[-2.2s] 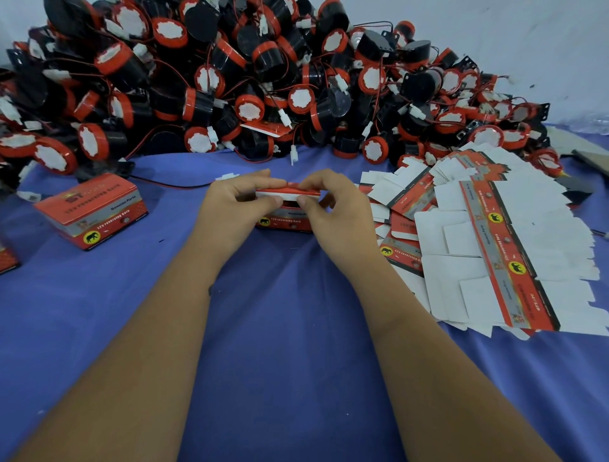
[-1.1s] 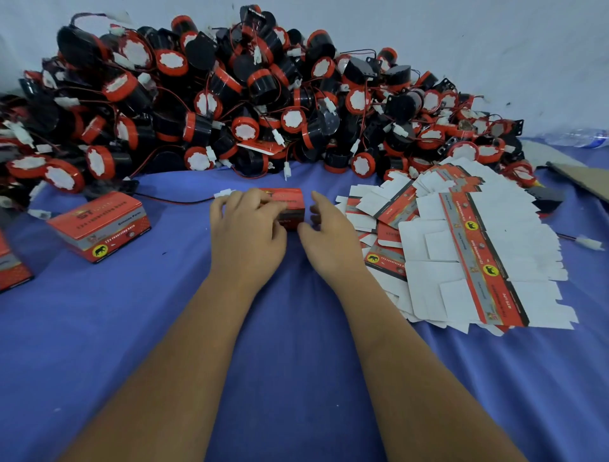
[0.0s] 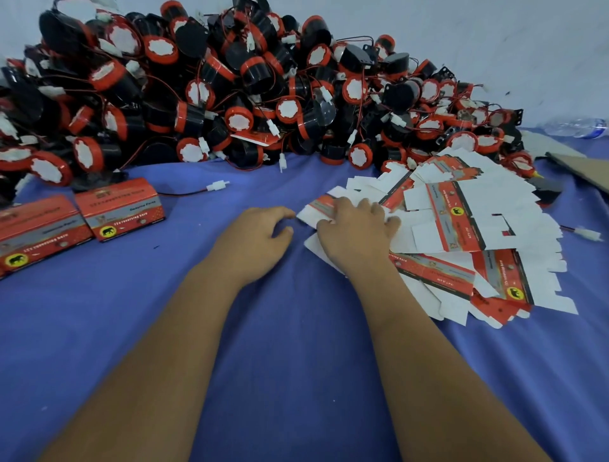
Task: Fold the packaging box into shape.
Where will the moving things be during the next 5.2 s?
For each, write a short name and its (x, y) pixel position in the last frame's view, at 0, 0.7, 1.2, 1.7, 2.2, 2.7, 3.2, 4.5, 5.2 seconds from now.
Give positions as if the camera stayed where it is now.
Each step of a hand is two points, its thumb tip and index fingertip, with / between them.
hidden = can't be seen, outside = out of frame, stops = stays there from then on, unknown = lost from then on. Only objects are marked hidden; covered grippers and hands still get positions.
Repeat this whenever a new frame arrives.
red and grey packaging box: (338, 217) (278, 201) (307, 181) (288, 179) (295, 178) (276, 182) (267, 184) (300, 197) (287, 202)
left hand: (287, 226)/(296, 212) (227, 184)/(235, 161) (305, 229)/(315, 183) (309, 231)/(292, 163) (320, 220)/(286, 143) (284, 180)/(250, 133) (245, 167)/(249, 147) (272, 181)/(286, 154) (269, 192)/(281, 196)
right hand: (329, 219)/(341, 205) (312, 202)/(306, 202) (323, 202)/(322, 202) (311, 200)/(304, 194) (320, 198)/(312, 191) (300, 201)/(297, 176) (283, 184)/(292, 161) (304, 179)/(300, 182) (307, 200)/(290, 174)

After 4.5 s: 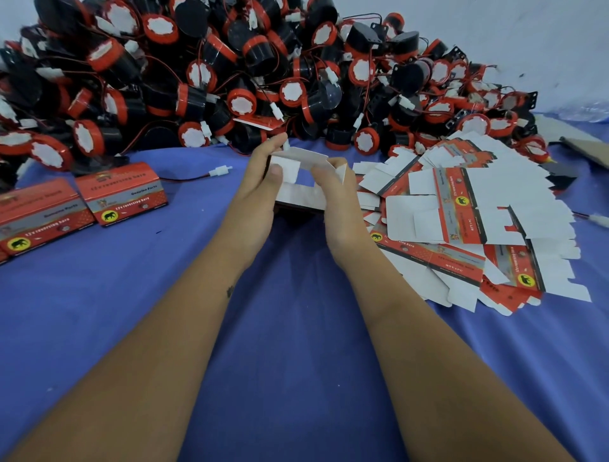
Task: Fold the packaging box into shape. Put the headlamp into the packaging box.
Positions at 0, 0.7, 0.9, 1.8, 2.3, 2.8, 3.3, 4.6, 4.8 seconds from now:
red and grey packaging box: (304, 181) (291, 186) (296, 183) (292, 194) (274, 168) (227, 133) (203, 126) (250, 149) (258, 150)
black and red headlamp with wire: (361, 37) (361, 37) (361, 37) (361, 37) (361, 37) (361, 37) (359, 37) (310, 183) (300, 188)
left hand: (276, 164)/(290, 135) (272, 175)/(285, 179) (272, 180)/(293, 177) (274, 156)/(281, 159) (279, 172)/(231, 132) (228, 130)/(219, 141) (200, 122)/(202, 116) (252, 154)/(232, 155) (263, 152)/(255, 152)
right hand: (309, 162)/(305, 166) (311, 184)/(294, 156) (303, 183)/(298, 154) (316, 159)/(305, 169) (294, 185)/(300, 162) (292, 163)/(289, 146) (355, 47)/(372, 35) (305, 195)/(326, 165) (315, 192)/(302, 167)

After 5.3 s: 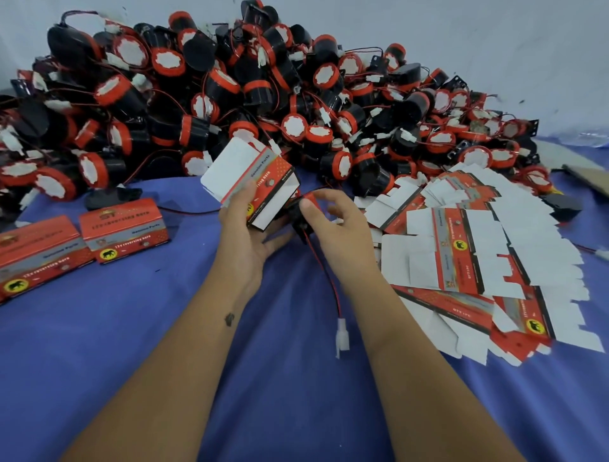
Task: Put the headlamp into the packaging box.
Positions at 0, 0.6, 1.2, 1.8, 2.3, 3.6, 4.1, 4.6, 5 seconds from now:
red and grey packaging box: (259, 186) (289, 203) (279, 205) (284, 224) (291, 228) (287, 223) (284, 226) (280, 229) (283, 232)
black and red headlamp with wire: (306, 214) (327, 177) (278, 215) (270, 219) (278, 224) (277, 223) (274, 224) (272, 228) (282, 223)
left hand: (256, 183)/(260, 182) (311, 236)/(282, 200) (294, 229)/(272, 197) (288, 213)/(277, 177) (292, 217)/(280, 192) (291, 213)/(277, 199) (288, 209)/(275, 196) (240, 192)/(274, 197) (270, 214)/(271, 202)
right hand: (304, 198)/(308, 193) (318, 190)/(320, 167) (297, 228)/(286, 214) (348, 202)/(353, 204) (303, 198)/(292, 187) (307, 221)/(309, 220) (302, 223)/(302, 205) (299, 225)/(301, 194) (304, 223)/(300, 198)

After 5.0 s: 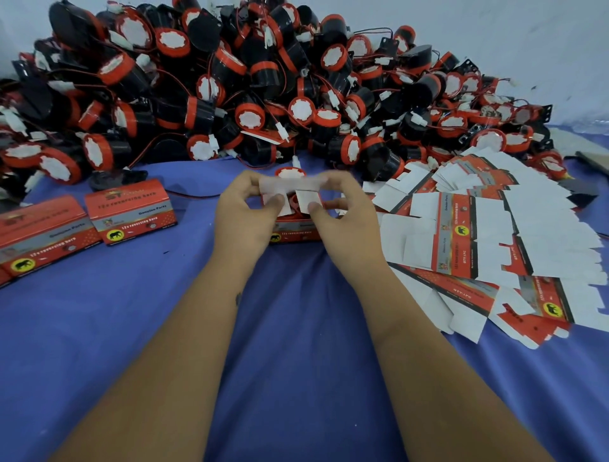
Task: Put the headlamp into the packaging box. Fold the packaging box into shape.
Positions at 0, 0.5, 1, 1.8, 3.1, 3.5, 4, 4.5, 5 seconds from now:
red and grey packaging box: (292, 213) (297, 211) (299, 213) (303, 213) (295, 202) (243, 202) (156, 192) (115, 197) (115, 197)
red and grey packaging box: hidden hidden hidden hidden (449, 235) (436, 244) (390, 233) (329, 215) (311, 216)
left hand: (279, 195)/(280, 183) (276, 199)/(282, 182) (284, 200)/(286, 180) (289, 223)/(292, 205) (261, 192)/(277, 173) (311, 196)/(308, 151) (255, 211)/(217, 187) (306, 214)/(303, 200) (287, 216)/(289, 200)
right hand: (314, 205)/(310, 178) (308, 211)/(308, 188) (315, 198)/(312, 185) (332, 214)/(308, 193) (336, 223)/(314, 188) (308, 209)/(293, 198) (312, 221)/(313, 187) (344, 188)/(356, 166) (349, 217)/(355, 197)

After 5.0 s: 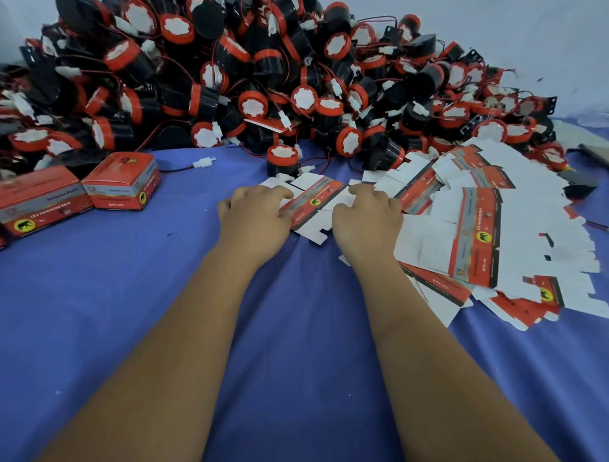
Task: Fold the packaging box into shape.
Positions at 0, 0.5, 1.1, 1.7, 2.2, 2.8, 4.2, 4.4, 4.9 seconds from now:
red and grey packaging box: (312, 203) (306, 183) (293, 176) (269, 176) (309, 169) (310, 175) (304, 183) (296, 184) (295, 184)
left hand: (288, 202)/(290, 187) (321, 216)/(290, 153) (286, 187)/(267, 163) (235, 143)/(216, 116) (313, 170)/(282, 127) (273, 137)/(301, 128) (283, 156)/(291, 140) (271, 154)/(284, 150) (274, 159)/(285, 148)
right hand: (349, 204)/(355, 184) (348, 183)/(346, 157) (310, 198)/(363, 148) (281, 220)/(284, 177) (312, 180)/(319, 147) (316, 175)/(321, 157) (332, 157)/(306, 155) (310, 164)/(298, 158) (304, 183)/(305, 159)

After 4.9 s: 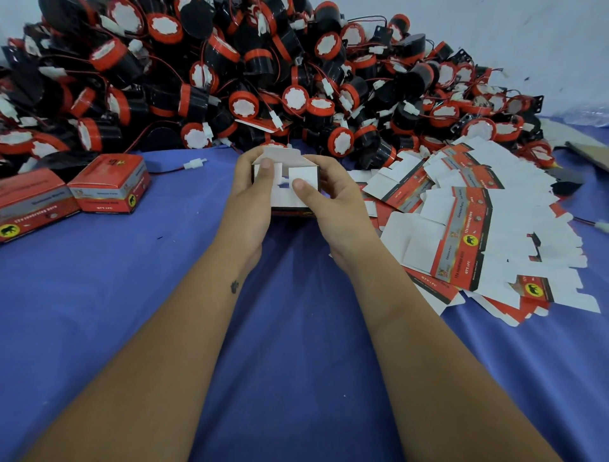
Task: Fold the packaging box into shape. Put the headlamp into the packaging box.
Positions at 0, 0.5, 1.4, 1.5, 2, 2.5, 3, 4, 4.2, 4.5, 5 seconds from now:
red and grey packaging box: (286, 185) (293, 187) (293, 184) (294, 183) (284, 173) (271, 172) (278, 179) (281, 182) (281, 181) (286, 183) (288, 178)
black and red headlamp with wire: (375, 152) (375, 152) (375, 152) (375, 152) (375, 152) (375, 152) (371, 142) (308, 160) (292, 165) (288, 171) (286, 178)
left hand: (265, 160)/(276, 148) (273, 174)/(284, 153) (288, 182)/(261, 130) (289, 183)/(271, 137) (277, 167)/(281, 165) (251, 148)/(248, 151) (228, 153)/(263, 155) (276, 180)/(273, 172) (273, 158)/(283, 158) (272, 171)/(282, 157) (273, 167)/(278, 165)
right hand: (296, 183)/(296, 159) (313, 178)/(302, 155) (323, 163)/(316, 158) (337, 159)/(330, 150) (302, 174)/(316, 199) (317, 168)/(307, 167) (367, 151)/(383, 142) (312, 189)/(316, 144) (292, 197)/(286, 155) (293, 192)/(289, 174) (289, 182)/(296, 183)

